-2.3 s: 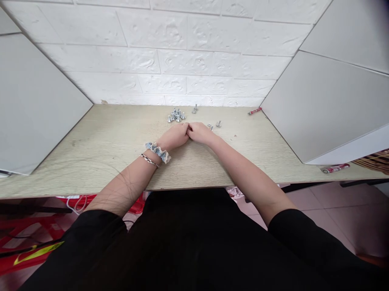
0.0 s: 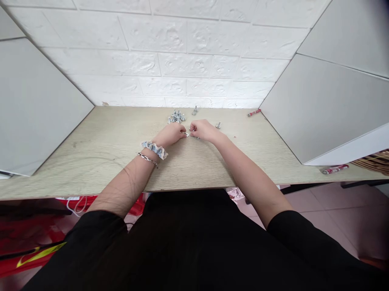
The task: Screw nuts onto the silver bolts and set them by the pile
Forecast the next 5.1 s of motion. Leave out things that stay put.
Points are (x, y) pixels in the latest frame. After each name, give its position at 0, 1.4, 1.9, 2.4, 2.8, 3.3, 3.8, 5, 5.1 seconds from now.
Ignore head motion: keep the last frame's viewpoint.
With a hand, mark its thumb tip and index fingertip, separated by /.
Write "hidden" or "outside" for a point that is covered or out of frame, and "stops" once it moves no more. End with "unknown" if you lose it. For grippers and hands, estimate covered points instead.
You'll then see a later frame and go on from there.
silver bolt: (188, 134) (192, 135) (190, 131) (204, 123) stops
silver bolt: hidden hidden hidden hidden hidden (171, 120) (186, 124) (191, 123) (190, 124)
left hand: (185, 135)/(185, 135) (189, 134)/(190, 137) (186, 135)/(189, 137) (175, 123)/(177, 119) (168, 123)/(173, 123) (171, 120)/(172, 118) (187, 122)/(187, 126) (192, 123)/(191, 126) (190, 120)/(190, 125)

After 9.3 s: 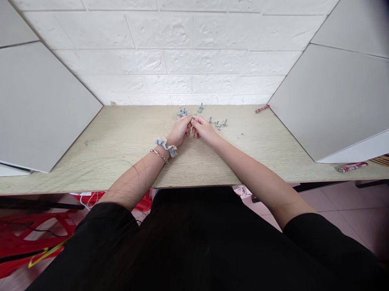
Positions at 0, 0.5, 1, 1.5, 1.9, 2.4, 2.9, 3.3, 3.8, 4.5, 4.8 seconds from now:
left hand: (192, 116)/(194, 121) (195, 116)/(195, 124) (194, 119)/(197, 123) (193, 120)/(196, 124) (195, 121)/(197, 127) (194, 120)/(196, 127) (193, 120)/(195, 126) (193, 119)/(195, 127) (193, 110)/(190, 125) stops
right hand: (191, 120)/(194, 125) (193, 117)/(195, 127) (192, 120)/(195, 128) (192, 127)/(193, 131) (192, 128)/(190, 133) (192, 129)/(191, 133) (192, 128)/(191, 134) (191, 125)/(192, 133) (193, 121)/(195, 129) stops

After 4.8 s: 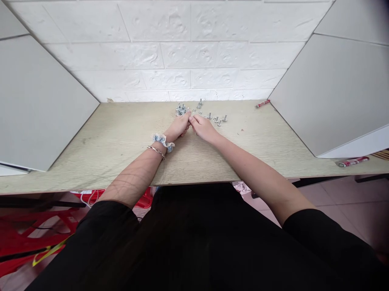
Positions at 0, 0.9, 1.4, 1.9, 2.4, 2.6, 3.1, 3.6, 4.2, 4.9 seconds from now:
left hand: (191, 110)/(187, 123) (190, 115)/(188, 127) (190, 115)/(189, 127) (191, 117)/(192, 128) (191, 118)/(193, 128) (190, 118)/(193, 129) (191, 119)/(194, 128) (190, 115)/(189, 127) (193, 112)/(190, 124) (194, 112)/(190, 126)
right hand: (189, 117)/(193, 126) (189, 124)/(191, 124) (190, 124)/(191, 124) (190, 125)/(190, 125) (190, 125)/(189, 125) (190, 126)/(189, 125) (190, 126)/(189, 125) (189, 121)/(190, 125) (189, 117)/(192, 125) (188, 115)/(189, 127)

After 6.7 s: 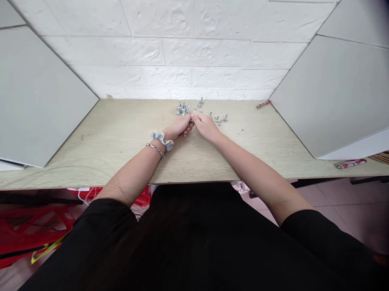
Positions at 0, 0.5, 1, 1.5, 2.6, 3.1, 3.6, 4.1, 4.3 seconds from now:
right hand: (191, 114)/(191, 126) (192, 124)/(194, 123) (192, 122)/(192, 125) (193, 125)/(191, 129) (190, 126)/(189, 128) (191, 128)/(190, 128) stops

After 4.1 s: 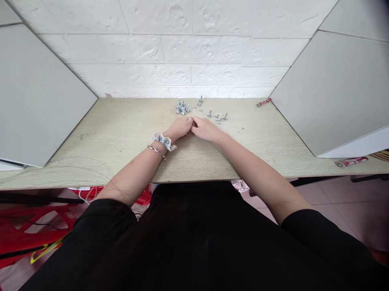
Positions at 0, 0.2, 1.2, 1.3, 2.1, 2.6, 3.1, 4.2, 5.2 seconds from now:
right hand: (192, 126)/(191, 129) (192, 127)/(191, 129) (192, 128)/(191, 129) (192, 128)/(191, 129) (193, 129)/(191, 129) (189, 122)/(187, 127) (188, 120)/(188, 127) (189, 121)/(188, 128) (189, 124)/(188, 130)

